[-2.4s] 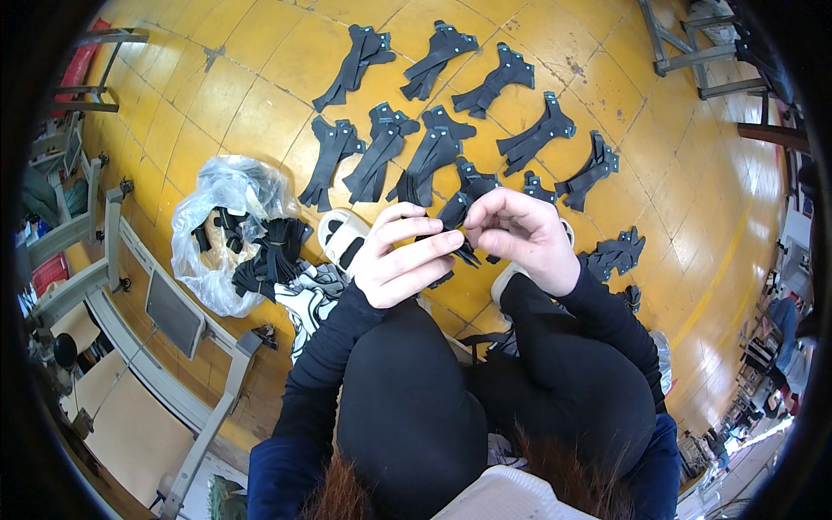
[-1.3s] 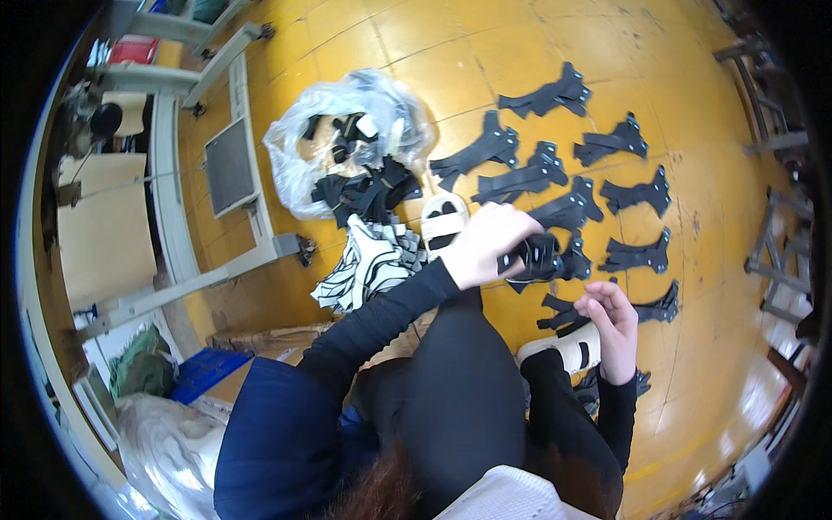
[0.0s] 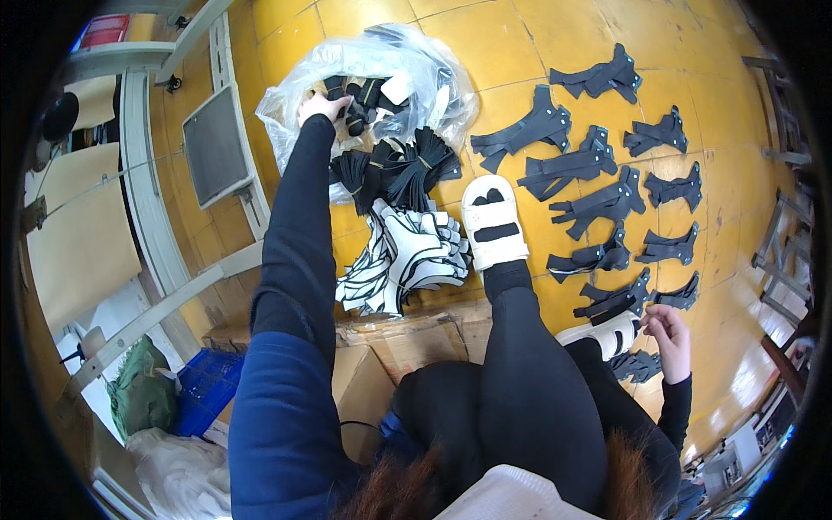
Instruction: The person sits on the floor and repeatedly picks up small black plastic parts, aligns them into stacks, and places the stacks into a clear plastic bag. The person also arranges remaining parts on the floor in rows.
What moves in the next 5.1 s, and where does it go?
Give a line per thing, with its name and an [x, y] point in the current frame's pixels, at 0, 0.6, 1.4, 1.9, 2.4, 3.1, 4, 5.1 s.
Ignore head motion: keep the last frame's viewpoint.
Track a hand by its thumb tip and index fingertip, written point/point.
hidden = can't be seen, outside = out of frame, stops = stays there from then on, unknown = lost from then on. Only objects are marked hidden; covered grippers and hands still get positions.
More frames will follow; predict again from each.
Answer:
banded bundle of black parts: [337, 94] [510, 238] hidden [702, 517] [692, 517] [692, 513] [689, 516] outside
left hand: [348, 101]/[323, 100] [474, 196]/[511, 205] [727, 475]/[711, 467] [721, 459]/[719, 443] [707, 479]/[712, 462] [717, 449]/[713, 445] [680, 478]/[693, 457] [700, 475]/[703, 462]
right hand: [652, 321]/[648, 313] [672, 333]/[686, 309] [703, 482]/[716, 469] [655, 498]/[673, 492] [675, 468]/[697, 459] [679, 479]/[702, 466] [683, 467]/[695, 463] [669, 481]/[675, 490]

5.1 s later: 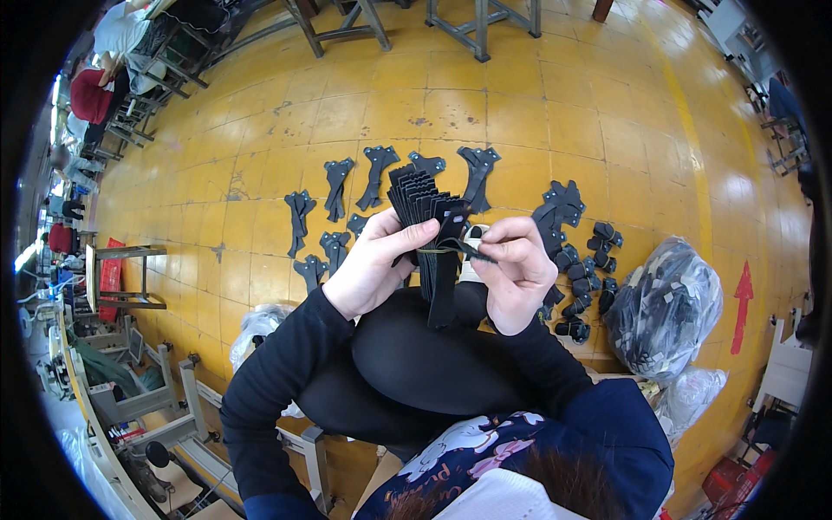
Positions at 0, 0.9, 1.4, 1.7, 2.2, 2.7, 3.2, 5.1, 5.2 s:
banded bundle of black parts: [435, 240] [462, 210] [298, 334] [313, 376] hidden hidden hidden hidden hidden
left hand: [432, 223]/[442, 212] [455, 221]/[458, 204] [303, 342]/[292, 338] [323, 370]/[318, 369] [282, 292]/[282, 292] [276, 330]/[272, 329] [276, 339]/[276, 336] [261, 337]/[272, 322] [262, 337]/[272, 322]
right hand: [470, 262]/[484, 249] [497, 231]/[528, 174] [464, 187]/[454, 179] [454, 191]/[448, 180] [452, 200]/[445, 179] [398, 228]/[395, 209] [399, 229]/[395, 212] [454, 204]/[449, 200] [455, 204]/[449, 200]

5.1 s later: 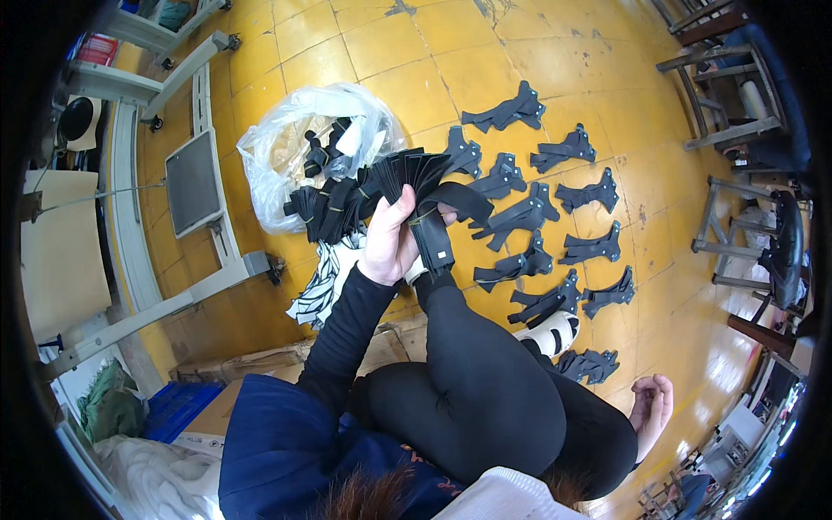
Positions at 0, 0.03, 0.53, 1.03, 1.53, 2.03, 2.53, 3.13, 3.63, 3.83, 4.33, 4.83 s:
clear plastic bag: [316, 149] [316, 149] [316, 149] [316, 149] [316, 149] [329, 138] [330, 143] [327, 139] [326, 142] stops
banded bundle of black parts: [424, 208] [424, 208] [420, 195] [425, 196] [334, 200] [342, 193] [342, 193] hidden hidden hidden hidden hidden
banded bundle of black parts: [307, 204] [307, 204] [307, 204] [307, 204] [307, 204] [307, 204] [307, 204] [307, 204] [307, 204] [307, 204] [314, 192] [297, 179]
left hand: [398, 183]/[428, 183] [397, 181]/[427, 182] [401, 183]/[432, 157] [406, 191]/[439, 152] [353, 237]/[342, 200] [396, 130]/[370, 121] [415, 173]/[407, 156] [382, 198]/[371, 184] [386, 190]/[388, 188] [379, 187]/[381, 179] [309, 201]/[295, 196] [277, 184]/[289, 166]

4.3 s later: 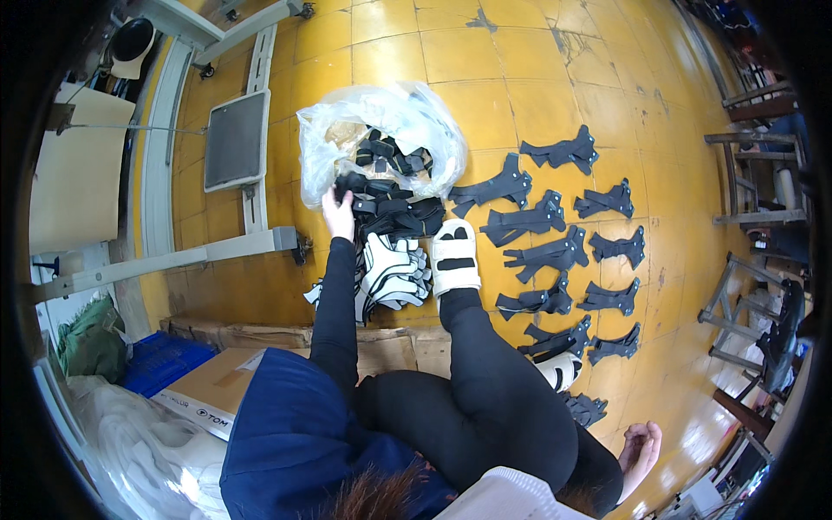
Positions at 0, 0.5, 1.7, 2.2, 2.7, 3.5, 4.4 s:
clear plastic bag: [382, 140] [382, 140] [382, 140] [382, 140] [382, 140] [382, 140] [365, 100]
banded bundle of black parts: [364, 186] [359, 171] [368, 186] [368, 186] [379, 183] [386, 187] hidden
banded bundle of black parts: [377, 208] [377, 208] [388, 244] [392, 205] [397, 203] hidden hidden
left hand: [353, 192]/[340, 183] [333, 169]/[349, 154] [384, 261]/[380, 241] [384, 231]/[385, 186] [378, 179]/[382, 171] [408, 228]/[399, 200] [277, 82]/[277, 62]

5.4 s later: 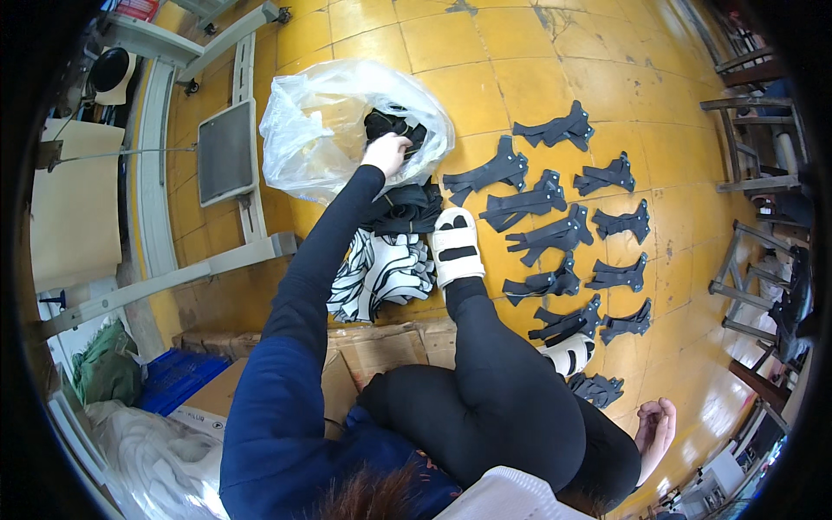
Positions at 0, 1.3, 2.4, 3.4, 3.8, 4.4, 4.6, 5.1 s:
clear plastic bag: [351, 127] [327, 135] [633, 502] stops
banded bundle of black parts: [390, 127] hidden [424, 180] [680, 473] [669, 478] [678, 471] stops
left hand: [412, 153]/[415, 143] [385, 154]/[380, 137] [443, 196]/[444, 170] [700, 439]/[698, 414] [657, 483]/[675, 459] [687, 458]/[695, 450] [686, 461]/[699, 450] [679, 469]/[691, 456]
right hand: [667, 417]/[662, 400] [667, 411]/[661, 394] [659, 408]/[657, 392] [674, 478]/[692, 472] [667, 483]/[686, 481] [658, 485]/[663, 493] [659, 493]/[665, 490] [658, 486]/[665, 486]

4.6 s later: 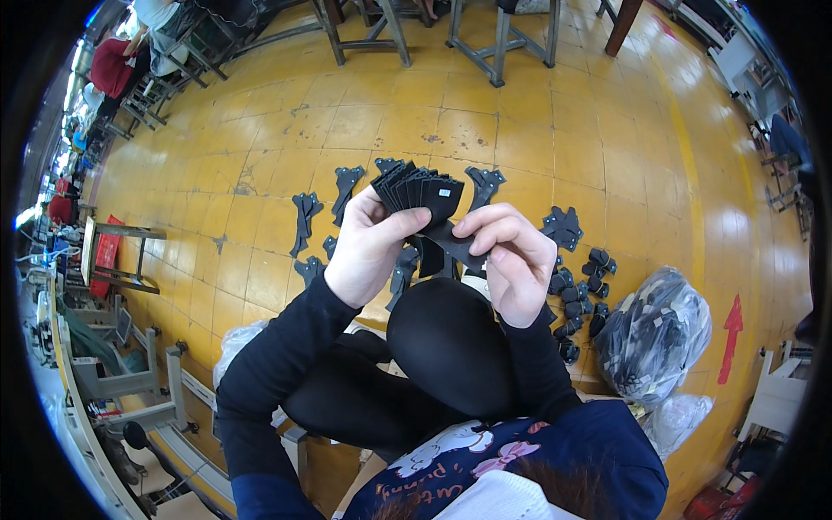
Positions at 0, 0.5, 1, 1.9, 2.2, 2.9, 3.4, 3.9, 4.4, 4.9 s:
banded bundle of black parts: [432, 221] [432, 230] [440, 238] [441, 234] [444, 248] [451, 250] [453, 249] [451, 249] [459, 250] [463, 245]
left hand: [421, 214]/[426, 188] [432, 223]/[436, 198] [439, 226]/[450, 209] [432, 209]/[448, 196] [452, 230]/[459, 213] [450, 234]/[458, 215] [455, 238]/[459, 224] [447, 232]/[454, 218] [442, 230]/[451, 204] [452, 234]/[440, 165]
right hand: [490, 244]/[478, 237] [470, 249]/[468, 238] [460, 237]/[474, 226] [482, 226]/[487, 220] [482, 224]/[483, 204] [475, 227]/[479, 208] [485, 226]/[484, 212] [491, 226]/[488, 214] [481, 228]/[485, 215] [495, 225]/[494, 216]

